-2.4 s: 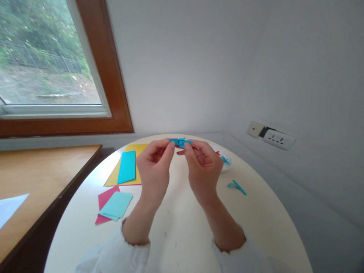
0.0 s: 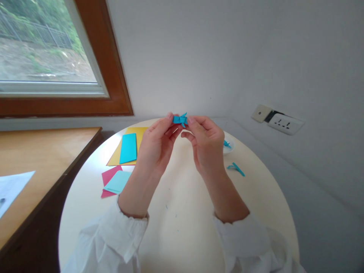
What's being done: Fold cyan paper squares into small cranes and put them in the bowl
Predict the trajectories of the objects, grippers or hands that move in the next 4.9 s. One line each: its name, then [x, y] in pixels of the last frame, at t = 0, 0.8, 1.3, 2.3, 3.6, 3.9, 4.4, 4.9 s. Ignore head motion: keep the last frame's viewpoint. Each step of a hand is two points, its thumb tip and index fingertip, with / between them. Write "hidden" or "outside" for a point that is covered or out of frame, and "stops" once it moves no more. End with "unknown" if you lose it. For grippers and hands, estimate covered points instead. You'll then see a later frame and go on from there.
small cyan paper crane: [180, 120] [215, 163] [221, 166] [228, 138] [219, 139] [225, 144] stops
left hand: [174, 111]/[178, 119] [128, 168]/[132, 160] [133, 172]/[136, 163] [132, 172]/[134, 164] [131, 175]/[134, 166] [131, 175]/[134, 166] [132, 173]/[134, 165] [134, 172]/[136, 165]
right hand: [188, 116]/[185, 122] [217, 161]/[216, 162] [224, 164]/[221, 166] [231, 137]/[231, 139] [215, 142]/[215, 143] [233, 142]/[229, 141] [240, 169]/[233, 163] [236, 170]/[231, 165]

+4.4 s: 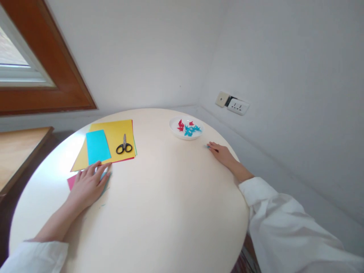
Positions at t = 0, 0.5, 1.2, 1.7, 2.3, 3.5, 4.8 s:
cyan rectangular paper strip: [98, 146] [98, 146] [98, 146] [98, 146] [98, 146] [99, 143] [75, 130]
left hand: [107, 172]/[108, 164] [108, 170]/[110, 163] [103, 173]/[110, 165] [75, 190]/[88, 184] [78, 185]/[91, 181] [106, 156]/[104, 148] [54, 137]/[60, 146]

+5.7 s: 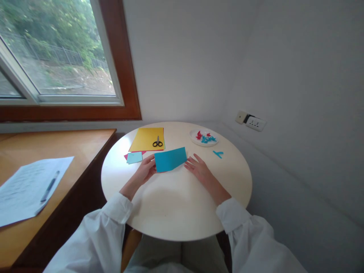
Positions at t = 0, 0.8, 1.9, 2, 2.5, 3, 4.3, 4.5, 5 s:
cyan rectangular paper strip: [171, 159] [179, 146] [181, 164] [181, 164] [186, 160] [194, 148] [170, 153] [169, 152] [172, 152]
left hand: [160, 159]/[163, 156] [167, 147]/[165, 148] [183, 165]/[187, 169] [184, 166]/[187, 169] [185, 167]/[189, 170] [179, 159]/[178, 166] [164, 147]/[163, 145] stops
right hand: [189, 159]/[193, 153] [193, 146]/[194, 144] [183, 152]/[184, 152] [182, 153]/[183, 153] [188, 148]/[190, 148] [206, 142]/[207, 139] [189, 160]/[183, 159] [193, 150]/[190, 148] [184, 156]/[182, 159]

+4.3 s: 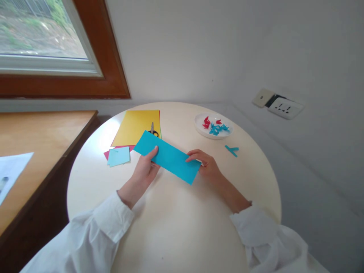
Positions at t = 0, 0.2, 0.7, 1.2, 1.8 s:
cyan rectangular paper strip: [168, 157] [167, 156] [172, 157] [172, 176] [171, 179]
left hand: [158, 145]/[157, 140] [159, 145]/[158, 141] [161, 145]/[157, 138] [176, 165]/[181, 164] [175, 166]/[177, 171]
right hand: [195, 163]/[187, 162] [202, 149]/[197, 145] [188, 157]/[185, 161] [181, 167]/[178, 169] [179, 169]/[176, 172]

